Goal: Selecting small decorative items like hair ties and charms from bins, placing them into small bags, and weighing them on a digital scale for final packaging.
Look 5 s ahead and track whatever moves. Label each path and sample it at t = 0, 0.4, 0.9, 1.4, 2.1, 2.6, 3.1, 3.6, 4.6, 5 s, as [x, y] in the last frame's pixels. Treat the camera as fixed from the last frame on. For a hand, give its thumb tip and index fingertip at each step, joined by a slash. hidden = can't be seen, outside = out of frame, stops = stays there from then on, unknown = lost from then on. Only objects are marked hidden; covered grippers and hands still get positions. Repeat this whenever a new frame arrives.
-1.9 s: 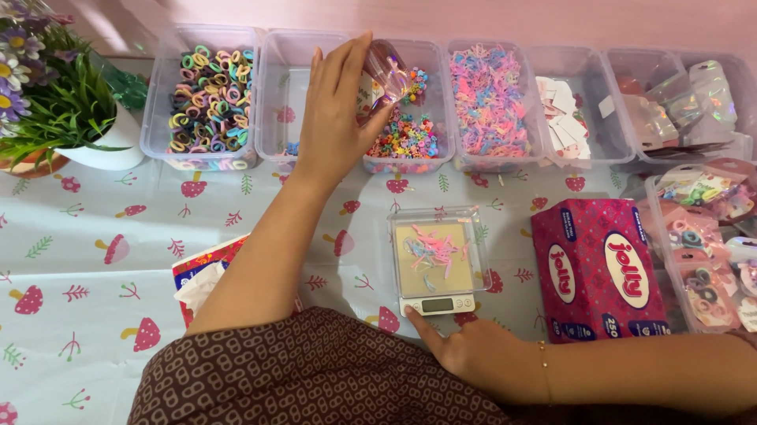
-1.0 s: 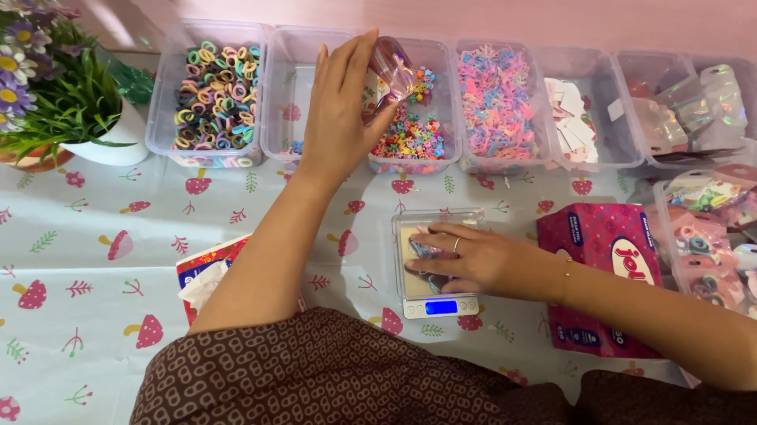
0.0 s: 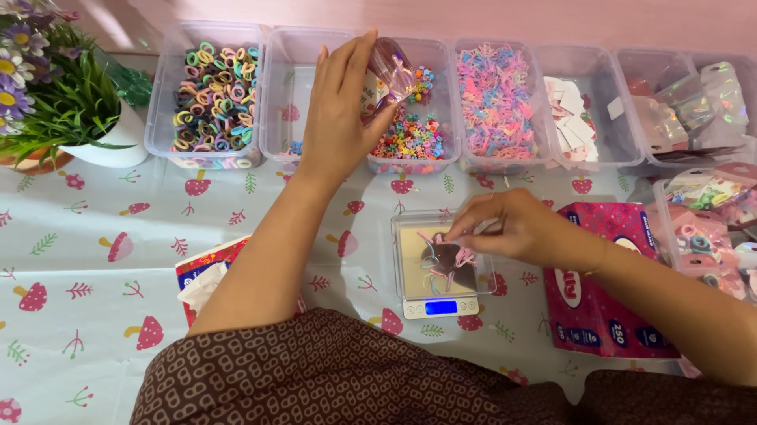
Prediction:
bunch of pink and blue mini elastics: [447, 259] [447, 259] [447, 259] [447, 259] [433, 268] [438, 268] [452, 272] [457, 258] stops
right hand: [466, 247]/[448, 239] [473, 230]/[457, 217] [494, 135]/[491, 124] [478, 270]/[448, 246] [441, 286]/[416, 260] [459, 275]/[440, 272] [475, 286]/[451, 287] [472, 261]/[458, 263] stops

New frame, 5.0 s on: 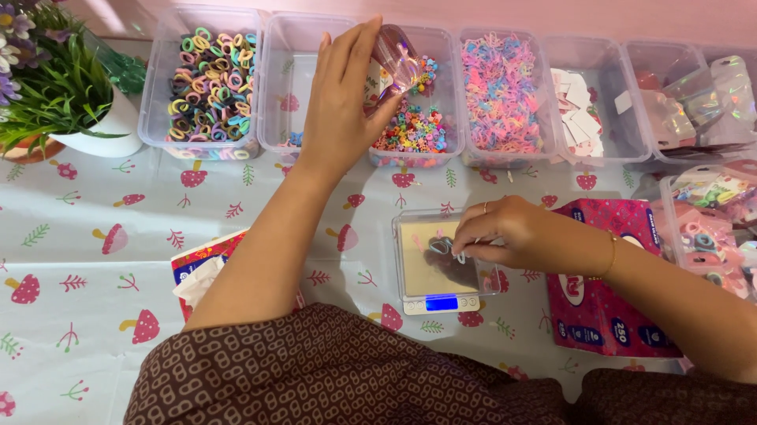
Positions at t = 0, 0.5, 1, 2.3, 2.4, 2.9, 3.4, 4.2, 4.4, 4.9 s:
bunch of pink and blue mini elastics: [455, 251] [458, 258] [455, 263] [439, 263] stops
right hand: [470, 256]/[458, 256] [469, 259]/[460, 257] [466, 267]/[460, 262] [514, 114]/[510, 103] [508, 127]/[504, 124] [464, 265]/[454, 256] [466, 265]/[450, 258] [467, 265]/[464, 262] [468, 261]/[462, 259] [463, 267]/[457, 262]

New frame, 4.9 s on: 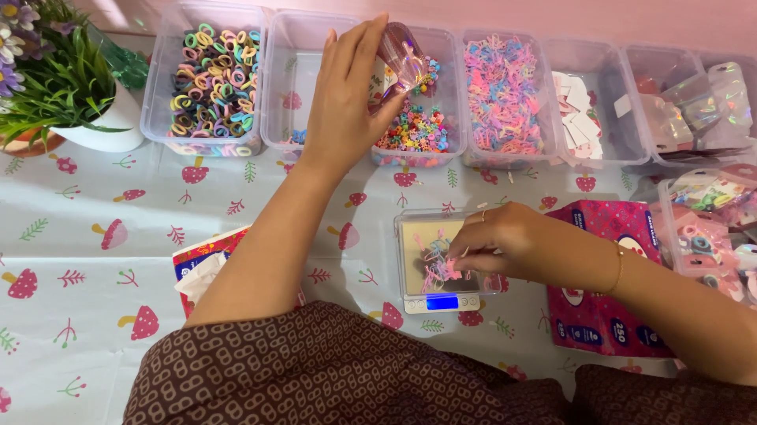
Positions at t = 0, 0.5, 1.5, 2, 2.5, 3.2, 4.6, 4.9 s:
right hand: [465, 267]/[459, 263] [506, 117]/[496, 101] [496, 214]/[484, 209] [462, 253]/[451, 248] [464, 257]/[457, 250] [471, 233]/[456, 227] [460, 248]/[446, 236] [464, 250]/[447, 240]

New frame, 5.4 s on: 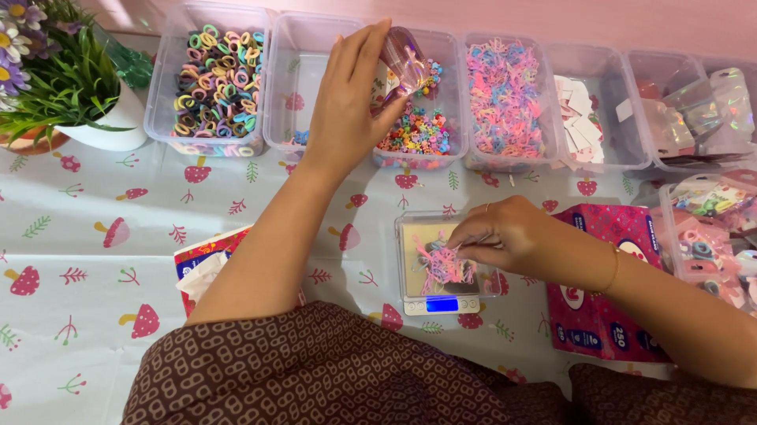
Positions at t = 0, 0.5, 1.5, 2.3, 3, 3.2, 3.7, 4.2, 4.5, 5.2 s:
small holographic pink pouch: [402, 64] [404, 63] [402, 66] [401, 63] [403, 64] [403, 63] [404, 64] [403, 63] [402, 62] [423, 89]
left hand: [404, 99]/[387, 21] [402, 97]/[389, 21] [404, 99]/[389, 22] [404, 98]/[389, 21] [404, 97]/[390, 23] [405, 96]/[389, 22] [406, 97]/[389, 20] [406, 97]/[389, 22] [406, 96]/[389, 21] [429, 119]/[425, 47]
right hand: [466, 258]/[455, 248] [474, 249]/[453, 244] [501, 136]/[492, 117] [509, 134]/[506, 126] [452, 244]/[450, 239] [460, 254]/[451, 244] [502, 131]/[493, 117] [508, 136]/[497, 134] [510, 130]/[499, 129] [467, 267]/[435, 261]

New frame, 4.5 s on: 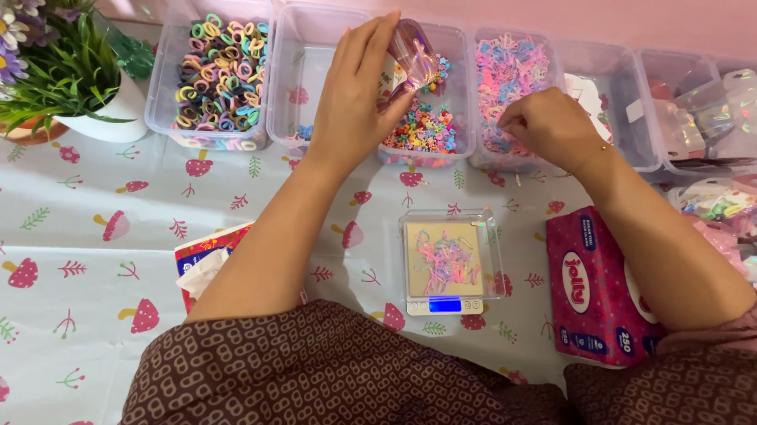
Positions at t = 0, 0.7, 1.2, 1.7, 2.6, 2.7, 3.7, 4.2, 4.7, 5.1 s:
small holographic pink pouch: [410, 57] [431, 85] [463, 192] [452, 219] [452, 222] [452, 222] [448, 229] [453, 233] [456, 234] [468, 225]
left hand: [414, 92]/[398, 14] [436, 116]/[434, 41] [429, 223]/[485, 169] [434, 239]/[479, 217] [433, 241]/[476, 220] [434, 242]/[475, 220] [447, 262]/[485, 224] [446, 266]/[484, 229] [446, 268]/[484, 229] [442, 246]/[486, 215]
right hand: [518, 128]/[506, 126] [471, 266]/[438, 259] [501, 226]/[484, 212] [489, 227]/[473, 215] [478, 239]/[472, 221] [478, 237]/[472, 220] [474, 234]/[463, 233] [483, 235]/[475, 228] [483, 241]/[484, 231] [549, 250]/[535, 235]

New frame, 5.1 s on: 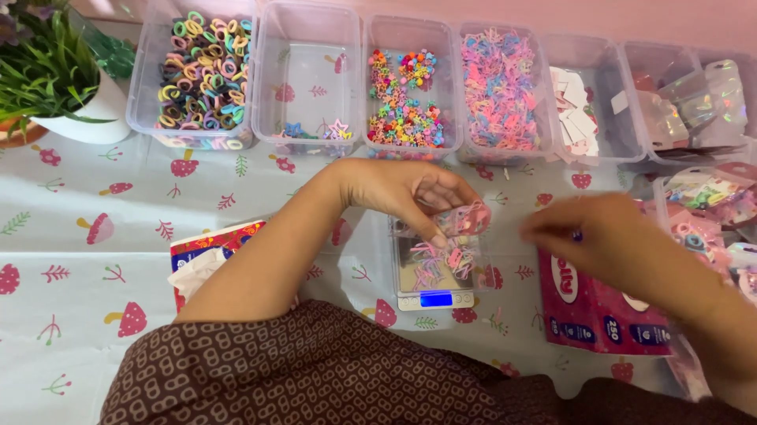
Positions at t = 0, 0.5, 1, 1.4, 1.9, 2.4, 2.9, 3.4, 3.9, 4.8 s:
small holographic pink pouch: [459, 221] [460, 213] [461, 213] [460, 216] [443, 224] [454, 228] [456, 213] [453, 213] [464, 200] [456, 201]
left hand: [434, 243]/[477, 210] [438, 243]/[477, 201] [439, 244]/[480, 202] [432, 237]/[479, 205] [429, 246]/[466, 220] [428, 248]/[471, 219] [434, 235]/[481, 196] [445, 233]/[490, 204] [460, 225]/[496, 188] [458, 185]/[481, 180]
right hand: [540, 244]/[526, 229] [506, 270]/[503, 265] [512, 305]/[510, 311] [520, 280]/[517, 273] [490, 226]/[463, 231] [480, 224]/[483, 215] [474, 216]/[473, 216] [472, 240]/[471, 217] [491, 230]/[480, 208] [496, 209]/[484, 200]

